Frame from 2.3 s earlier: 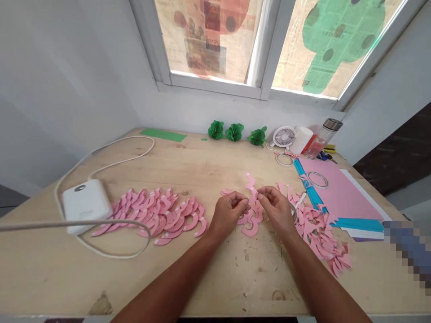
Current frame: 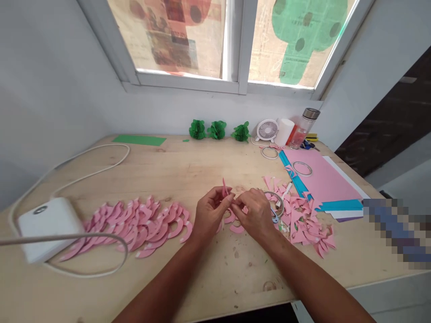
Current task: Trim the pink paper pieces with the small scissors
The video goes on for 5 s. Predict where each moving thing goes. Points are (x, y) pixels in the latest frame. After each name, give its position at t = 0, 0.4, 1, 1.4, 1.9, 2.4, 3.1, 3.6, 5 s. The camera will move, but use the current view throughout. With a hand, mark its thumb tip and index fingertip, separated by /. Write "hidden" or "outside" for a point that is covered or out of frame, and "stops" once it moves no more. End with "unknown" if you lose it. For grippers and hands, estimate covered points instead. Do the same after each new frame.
curved pink paper piece: (225, 189) (224, 190) (219, 199) (217, 198) (213, 197) (219, 198) (223, 200) (224, 204) (237, 212)
small dark scissors: hidden hidden hidden (260, 197) (255, 196) (260, 197) (278, 189) (287, 188) (258, 179)
thin roll of white tape: (273, 204) (273, 204) (273, 204) (273, 204) (273, 204) (273, 204) (267, 206) (270, 205) (236, 194)
left hand: (234, 197)/(232, 192) (230, 195)/(231, 190) (224, 193)/(224, 194) (222, 192)/(224, 190) (219, 190)/(219, 189) (226, 196)/(225, 196) (230, 199)/(230, 200) (232, 202)/(231, 201) (242, 212)/(251, 207)
right hand: (232, 201)/(237, 210) (233, 201)/(239, 210) (250, 186)/(249, 195) (262, 187)/(263, 192) (258, 196)/(260, 199) (266, 203)/(271, 204) (279, 186)/(276, 188) (282, 190)/(282, 192) (249, 185)/(251, 186)

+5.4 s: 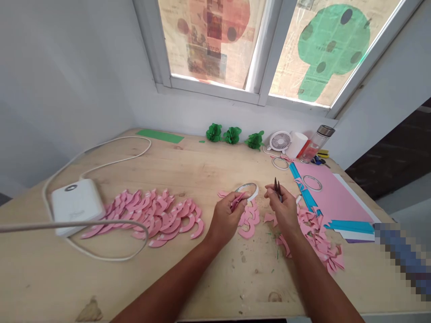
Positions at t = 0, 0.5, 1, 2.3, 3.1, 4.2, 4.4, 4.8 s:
small dark scissors: (278, 189) (270, 196) (271, 197) (269, 195) (254, 195) stops
left hand: (248, 204)/(250, 199) (249, 204)/(250, 201) (249, 205)/(251, 200) (243, 198)/(244, 193) (247, 200)/(248, 194) stops
right hand: (269, 190)/(265, 187) (257, 198)/(257, 198) (258, 198)/(259, 201) (260, 195)/(257, 191) (257, 196)/(248, 202) (257, 196)/(250, 207) stops

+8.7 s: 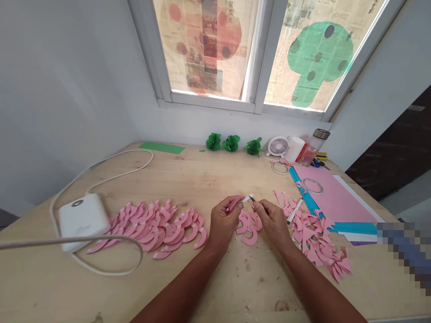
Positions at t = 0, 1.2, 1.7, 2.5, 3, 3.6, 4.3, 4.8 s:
right hand: (255, 204)/(255, 216) (254, 205)/(252, 208) stops

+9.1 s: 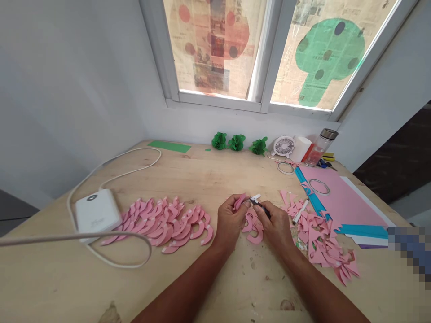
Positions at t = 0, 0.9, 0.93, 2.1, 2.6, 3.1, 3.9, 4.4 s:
curved pink paper piece: (240, 200) (243, 203) (243, 203) (244, 204) (246, 213) (256, 219) (265, 220) (260, 217)
small dark scissors: (259, 205) (268, 201) (269, 202) (277, 200) (278, 198) (286, 195) (296, 195) (312, 208)
thin roll of white tape: (253, 198) (254, 201) (254, 201) (256, 201) (245, 199) (249, 199) (273, 200) (289, 218)
left hand: (252, 203)/(250, 202) (255, 205)/(252, 204) (255, 205)/(252, 205) (256, 208)/(256, 204) (256, 210)/(259, 210) (260, 218)/(265, 215) (265, 222)/(271, 215) (263, 220)/(268, 215)
right hand: (256, 208)/(254, 209) (263, 204)/(261, 208) (263, 204)/(261, 207) (270, 202)/(270, 205) (270, 201)/(270, 205) (277, 195)/(274, 194) (285, 199)/(287, 190) (306, 212)/(309, 204)

